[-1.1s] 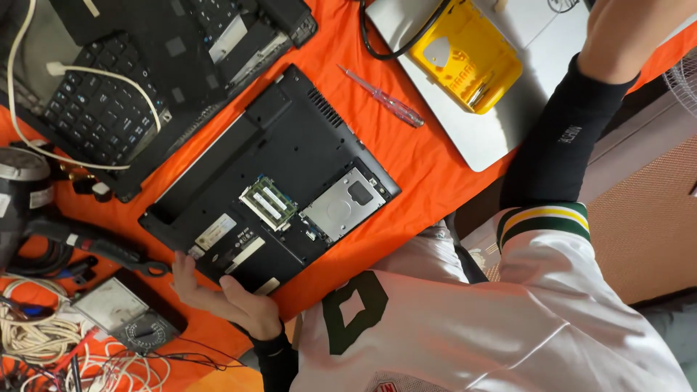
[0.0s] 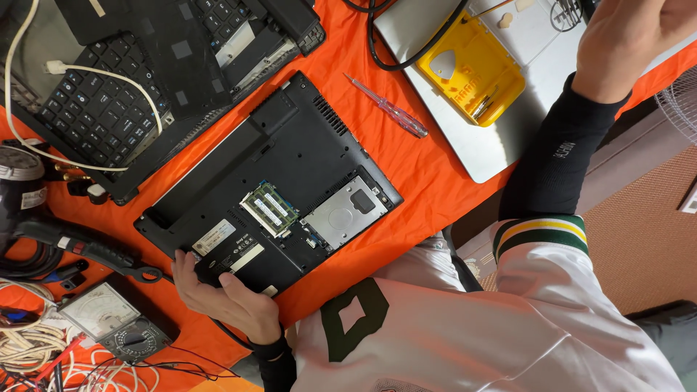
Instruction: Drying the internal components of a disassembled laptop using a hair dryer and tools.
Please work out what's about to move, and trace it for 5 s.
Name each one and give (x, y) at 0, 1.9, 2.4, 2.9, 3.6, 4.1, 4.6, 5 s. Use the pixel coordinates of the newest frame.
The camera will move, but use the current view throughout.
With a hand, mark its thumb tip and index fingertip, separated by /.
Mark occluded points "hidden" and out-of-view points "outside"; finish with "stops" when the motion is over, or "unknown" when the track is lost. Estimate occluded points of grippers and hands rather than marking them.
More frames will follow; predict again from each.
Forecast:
long screwdriver with red and yellow handle: hidden hidden outside (307, 49) (282, 78) (263, 115) (199, 177) (188, 183)
left hand: (223, 271)/(190, 253) (236, 260)/(203, 239) (149, 266)/(134, 248) (78, 214)/(84, 184) (79, 208)/(81, 174) (76, 209)/(79, 174) (73, 211)/(77, 175) (73, 209)/(74, 175)

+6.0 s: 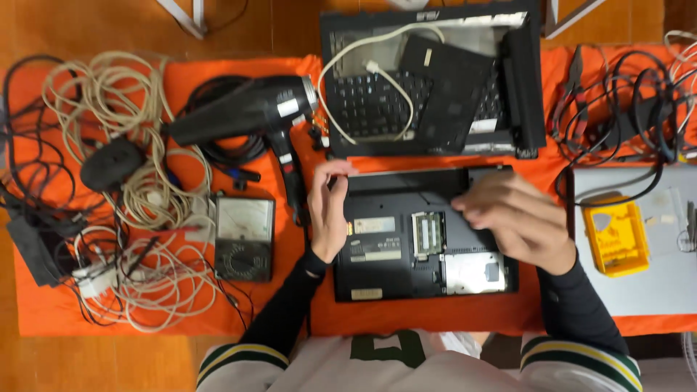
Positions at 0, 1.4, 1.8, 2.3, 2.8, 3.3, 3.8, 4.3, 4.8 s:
long screwdriver with red and yellow handle: (455, 205) (475, 289) (468, 267) (476, 269) (480, 272) (483, 275) (482, 274) (489, 282) (489, 284)
left hand: (341, 177)/(348, 171) (344, 189)/(359, 181) (347, 189)/(361, 181) stops
right hand: (478, 215)/(473, 212) (479, 283)/(471, 271) (464, 266)/(458, 249) (475, 265)/(467, 250) (482, 273)/(470, 256) (483, 279)/(475, 256) (482, 275)/(474, 257) (489, 280)/(480, 266) (489, 285)/(479, 268)

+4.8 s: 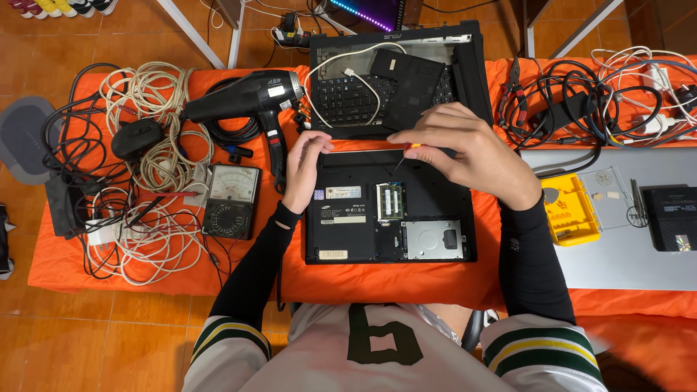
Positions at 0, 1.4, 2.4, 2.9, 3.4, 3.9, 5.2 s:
long screwdriver with red and yellow handle: (406, 155) (407, 156) (404, 159) (398, 164) (400, 164) (398, 168) (406, 163)
right hand: (408, 158)/(395, 136) (415, 159)/(399, 143) (407, 167)/(398, 148) (402, 170)/(391, 150) (408, 172)/(397, 156) (404, 179)/(389, 164) (412, 169)/(399, 151)

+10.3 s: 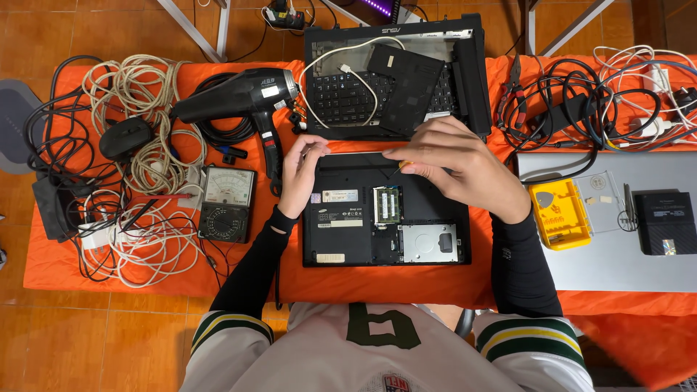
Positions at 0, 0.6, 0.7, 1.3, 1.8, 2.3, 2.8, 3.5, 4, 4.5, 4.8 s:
left hand: (320, 146)/(327, 145) (319, 146)/(327, 145) (319, 146)/(326, 145) (319, 146)/(326, 146) (319, 146)/(326, 146) (319, 148)/(326, 147) (319, 148)/(326, 147) (320, 147)/(327, 146) (322, 148)/(328, 147) (330, 153)/(333, 149) (333, 153)/(336, 150)
right hand: (405, 173)/(391, 154) (406, 180)/(389, 155) (407, 178)/(389, 155) (403, 169)/(393, 151) (405, 170)/(393, 152) (402, 171)/(392, 153) (406, 172)/(391, 146) (399, 177)/(387, 155) (396, 172)/(391, 157) (402, 168)/(394, 149) (403, 159)/(395, 139)

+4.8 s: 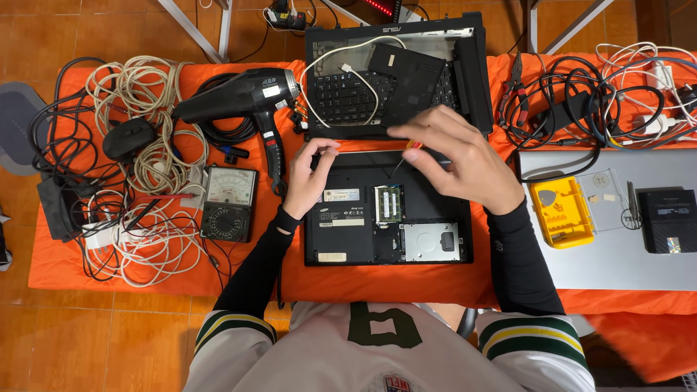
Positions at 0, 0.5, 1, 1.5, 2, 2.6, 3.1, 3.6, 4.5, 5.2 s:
long screwdriver with red and yellow handle: (406, 156) (406, 156) (410, 152) (410, 156) (403, 163) (399, 160) (391, 169) (394, 171) (397, 175) (407, 187)
left hand: (333, 150)/(336, 146) (337, 154)/(343, 152) (338, 154)/(344, 152) (342, 157)/(345, 154) (368, 192)/(369, 181) (374, 207)/(376, 183) (378, 199)/(379, 179) (384, 201)/(381, 186) (382, 203)/(381, 187) (369, 189)/(375, 182)
right hand: (403, 156)/(396, 136) (402, 156)/(397, 133) (409, 142)/(405, 124) (403, 156)/(402, 144) (403, 160)/(402, 147) (400, 163)/(403, 153) (391, 174)/(389, 162) (393, 180)/(393, 166) (394, 173)/(394, 165) (401, 189)/(407, 179)

